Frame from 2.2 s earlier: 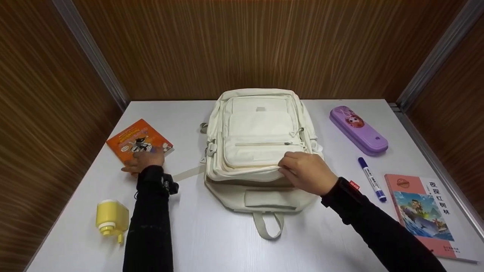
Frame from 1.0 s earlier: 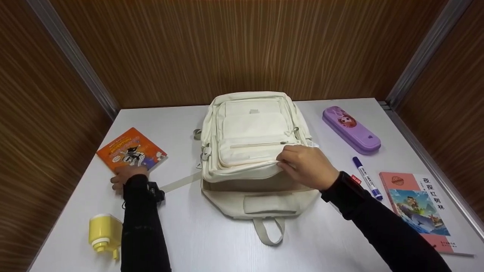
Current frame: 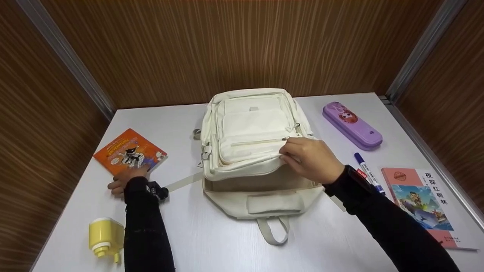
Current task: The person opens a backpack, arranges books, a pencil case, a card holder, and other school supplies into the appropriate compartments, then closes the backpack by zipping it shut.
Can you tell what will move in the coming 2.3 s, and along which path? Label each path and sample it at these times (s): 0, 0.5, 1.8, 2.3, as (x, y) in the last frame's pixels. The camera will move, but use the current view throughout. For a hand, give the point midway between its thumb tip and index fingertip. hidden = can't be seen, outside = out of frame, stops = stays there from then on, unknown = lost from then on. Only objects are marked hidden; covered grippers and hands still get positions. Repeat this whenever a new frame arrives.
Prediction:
orange book: (131, 155) (139, 152) (168, 125) (189, 125)
left hand: (137, 170) (139, 168) (155, 143) (170, 143)
right hand: (286, 155) (285, 155) (284, 141) (283, 134)

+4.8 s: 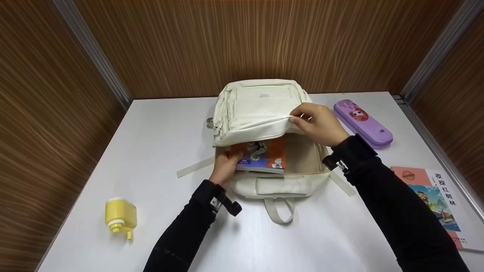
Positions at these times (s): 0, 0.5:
left hand: (244, 149) (244, 134)

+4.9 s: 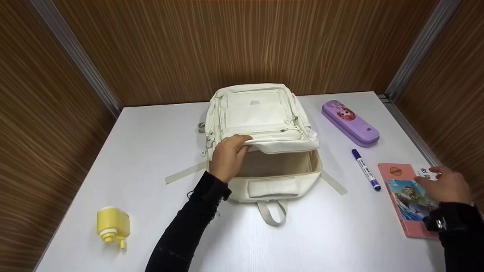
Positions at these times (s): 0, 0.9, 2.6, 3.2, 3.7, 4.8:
pink and white book: (414, 199) (415, 200) hidden (346, 189) (308, 186) (276, 162)
left hand: (256, 141) (256, 137) (254, 134) (255, 131) (254, 130) (252, 125)
right hand: (427, 172) (437, 191) unknown

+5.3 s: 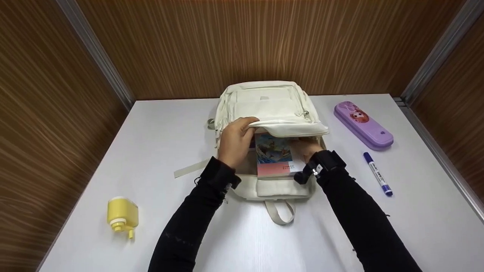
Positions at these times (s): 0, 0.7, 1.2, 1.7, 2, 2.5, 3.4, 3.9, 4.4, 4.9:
pink and white book: (278, 153) (277, 153) (277, 154) (276, 152) (269, 149) (265, 145) hidden hidden hidden hidden
left hand: (262, 122) (262, 124) (263, 124) (262, 125) (263, 126) (262, 128) (262, 157) (264, 175) (242, 155) (223, 158)
right hand: (294, 128) (291, 136) (302, 157) (297, 150) (290, 141) (291, 128) (326, 161) (302, 164) (273, 180) (262, 178)

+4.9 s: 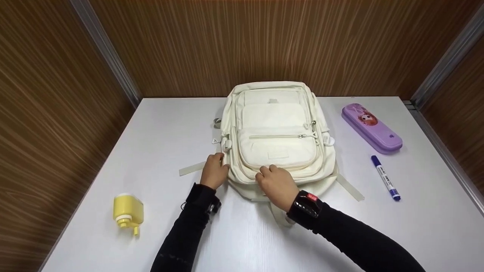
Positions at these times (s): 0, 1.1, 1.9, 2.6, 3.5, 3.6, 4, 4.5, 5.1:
cream backpack: (277, 140) (279, 142) (276, 142) (276, 141) (270, 141) (268, 141) (264, 142) stops
left hand: (230, 158) (251, 182) (264, 186) (232, 155) (239, 170) (241, 171) (247, 177) stops
right hand: (269, 180) (297, 184) (311, 181) (288, 191) (304, 182) (305, 181) (310, 176) (296, 181) (255, 197)

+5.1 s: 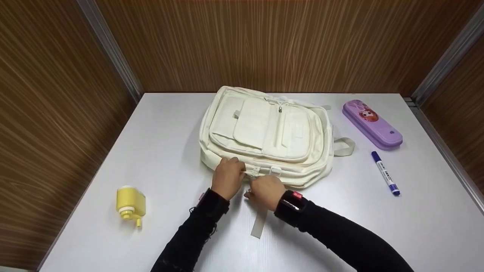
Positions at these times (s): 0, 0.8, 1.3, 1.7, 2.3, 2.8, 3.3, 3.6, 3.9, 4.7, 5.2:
left hand: (248, 171) (247, 170) (249, 172) (249, 172) (246, 173) (244, 173) (246, 170) (265, 171) (289, 181) (281, 179) (277, 182)
right hand: (256, 191) (258, 186) (278, 186) (291, 183) (316, 180) (323, 178) (321, 182) (318, 183) stops

